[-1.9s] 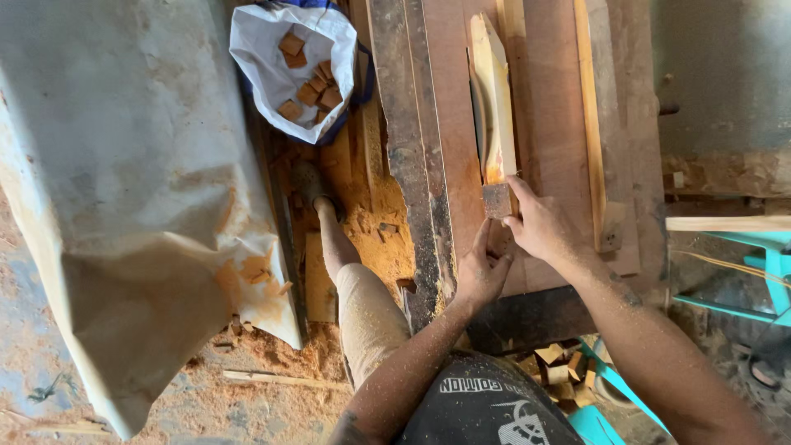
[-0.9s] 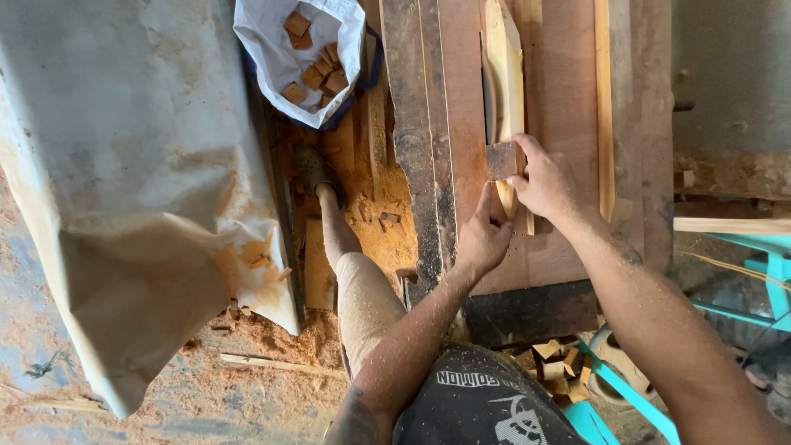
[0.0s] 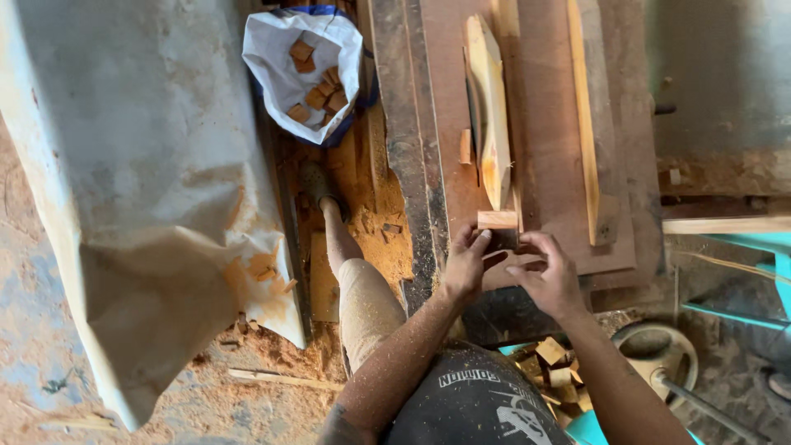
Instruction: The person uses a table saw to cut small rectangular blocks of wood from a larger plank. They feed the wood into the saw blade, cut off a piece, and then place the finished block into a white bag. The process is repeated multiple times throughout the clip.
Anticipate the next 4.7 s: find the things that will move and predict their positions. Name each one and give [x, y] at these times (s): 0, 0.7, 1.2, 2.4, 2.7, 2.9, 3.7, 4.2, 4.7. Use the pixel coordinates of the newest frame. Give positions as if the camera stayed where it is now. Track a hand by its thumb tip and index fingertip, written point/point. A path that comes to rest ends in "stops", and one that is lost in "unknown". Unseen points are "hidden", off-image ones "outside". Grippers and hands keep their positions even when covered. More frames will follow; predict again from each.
dark reddish wood block: [498, 229] [490, 202] [483, 192] [481, 125] [507, 216] [507, 242] [498, 202] [486, 175] [484, 134]
left hand: [482, 232]/[489, 220] [490, 243]/[478, 217] [500, 253]/[471, 210] [524, 281]/[514, 258] [493, 260]/[491, 250] [490, 252]/[496, 247] [489, 235]/[478, 217] [512, 230]/[479, 188] [536, 277]/[513, 240]
right hand: [508, 261]/[524, 227] [502, 220]/[501, 178] [496, 209]/[493, 168] [487, 137]/[482, 95] [517, 229]/[517, 190] [517, 266]/[533, 227] [507, 216]/[503, 174] [493, 189]/[499, 151] [490, 141]/[491, 102]

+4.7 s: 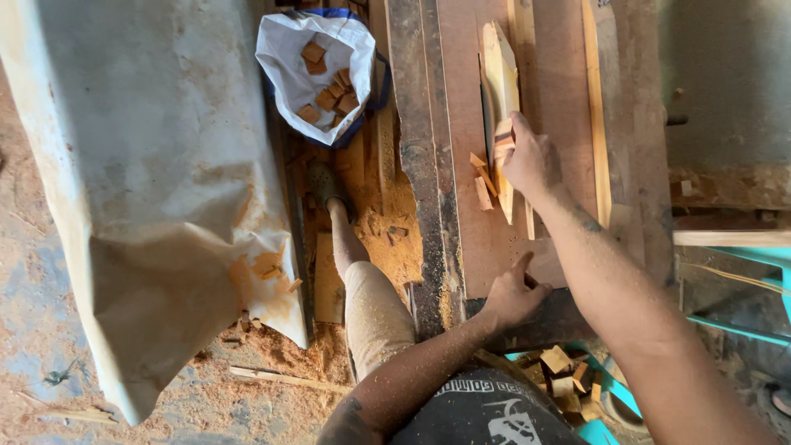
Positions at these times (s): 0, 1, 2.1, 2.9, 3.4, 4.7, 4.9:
dark reddish wood block: [504, 140] [520, 270] [520, 214] [500, 168] [504, 132] hidden hidden
reddish wood offcut: [483, 193] [483, 193] [483, 193] [483, 193] [483, 193] [502, 210] hidden
left hand: [546, 287]/[525, 248] [506, 256]/[515, 248] [493, 248]/[478, 250] [528, 243]/[507, 202] [531, 304]/[526, 290] [495, 221]/[498, 205] [498, 229]/[505, 209]
right hand: [510, 148]/[515, 108] [544, 288]/[529, 237] [528, 232]/[536, 191] [510, 178]/[516, 141] [511, 147]/[510, 115] [571, 340]/[573, 322] [568, 332]/[571, 315]

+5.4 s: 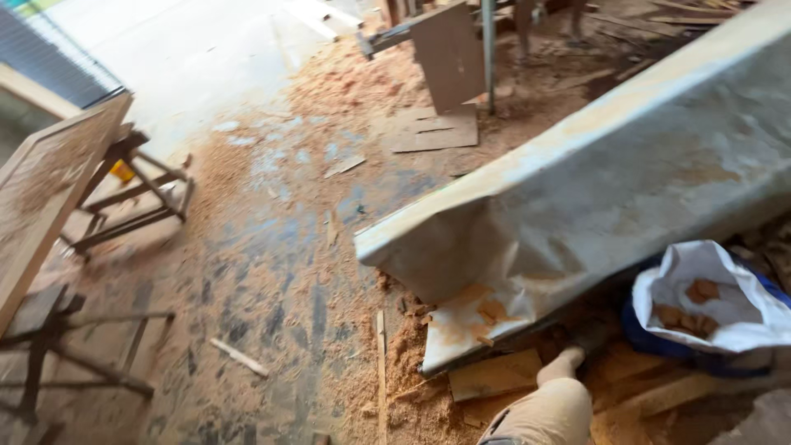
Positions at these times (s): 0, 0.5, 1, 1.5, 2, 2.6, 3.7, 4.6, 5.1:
pale square wood block: hidden hidden hidden hidden outside outside [677, 392] [719, 362] [731, 352]
left hand: [608, 420]/[620, 403] [603, 384]/[607, 358] [542, 296]/[530, 275] [589, 335]/[579, 312] [598, 338]/[590, 312] outside [648, 377]/[657, 387] [691, 392]/[692, 364] [707, 409]/[703, 359]

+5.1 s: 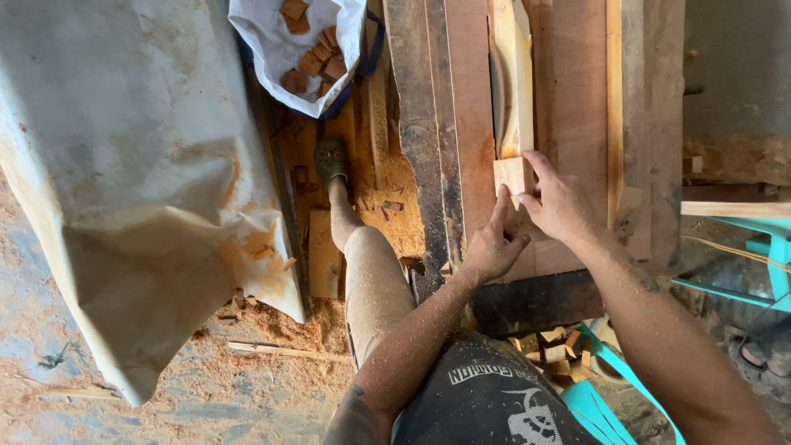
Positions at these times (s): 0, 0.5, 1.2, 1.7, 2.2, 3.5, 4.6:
pale square wood block: [513, 176] [509, 141] [524, 113] [526, 93] [517, 244] [526, 231] [518, 158]
left hand: [525, 238]/[496, 185] [520, 240]/[491, 200] [520, 272]/[510, 249] [515, 268]/[503, 248] [506, 240]/[514, 231] [452, 221]/[461, 213] [517, 222]/[503, 172]
right hand: [520, 197]/[526, 150] [517, 159]/[524, 115] [524, 127]/[530, 83] [527, 115]/[535, 68] [535, 266]/[550, 236] [538, 250]/[545, 206] [529, 176]/[533, 130]

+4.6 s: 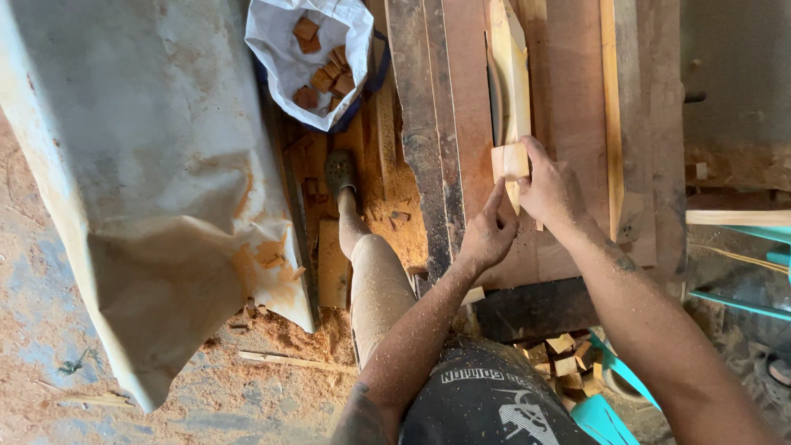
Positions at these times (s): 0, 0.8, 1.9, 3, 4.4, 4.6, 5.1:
pale square wood block: [510, 162] [514, 101] [554, 259] [507, 189] [524, 245] [533, 299] [525, 278]
left hand: [512, 225]/[497, 176] [473, 290]/[473, 261] [401, 207]/[394, 205] [519, 241]/[501, 203] [503, 247]/[502, 238] [525, 277]/[531, 276] [511, 271]/[512, 259]
right hand: [521, 179]/[524, 135] [524, 125]/[522, 82] [560, 290]/[583, 253] [516, 205]/[525, 165] [546, 280]/[559, 263] [557, 306]/[558, 271] [538, 304]/[550, 261]

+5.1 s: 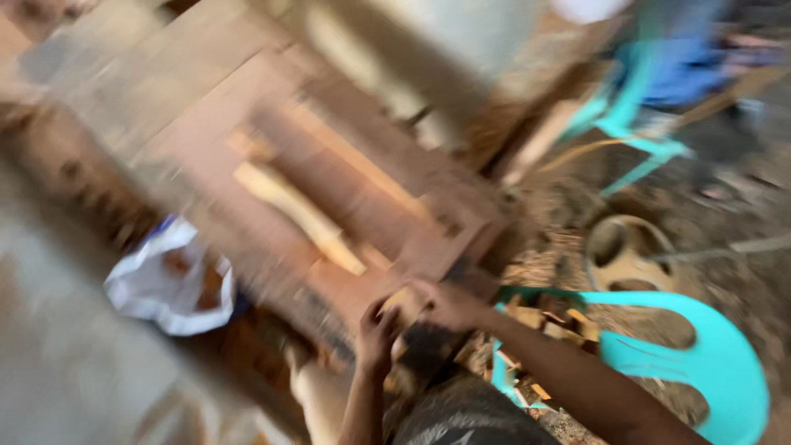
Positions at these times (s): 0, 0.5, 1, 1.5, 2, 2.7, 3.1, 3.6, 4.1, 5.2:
pale square wood block: [405, 304] [356, 264] [327, 243] [307, 215] [390, 293] [363, 289] [331, 344] [232, 300] hidden hidden
pale rectangular wood offcut: [403, 351] [403, 351] [403, 351] [403, 351] [403, 351] [403, 351] [403, 351] [350, 368] hidden hidden
left hand: [396, 306]/[396, 296] [395, 297]/[364, 278] [381, 272]/[339, 254] [387, 308]/[375, 290] [371, 333]/[368, 329] [350, 292]/[349, 293] [327, 359]/[331, 349] [238, 351]/[252, 345] [374, 371]/[331, 352] [491, 364]/[481, 346]
right hand: [421, 316]/[403, 280] [368, 273]/[347, 241] [339, 250]/[318, 221] [319, 221]/[297, 197] [407, 304]/[389, 269] [453, 329]/[442, 310] [428, 310]/[427, 285] [402, 374]/[391, 358] [520, 359]/[528, 361] [530, 361]/[522, 332]

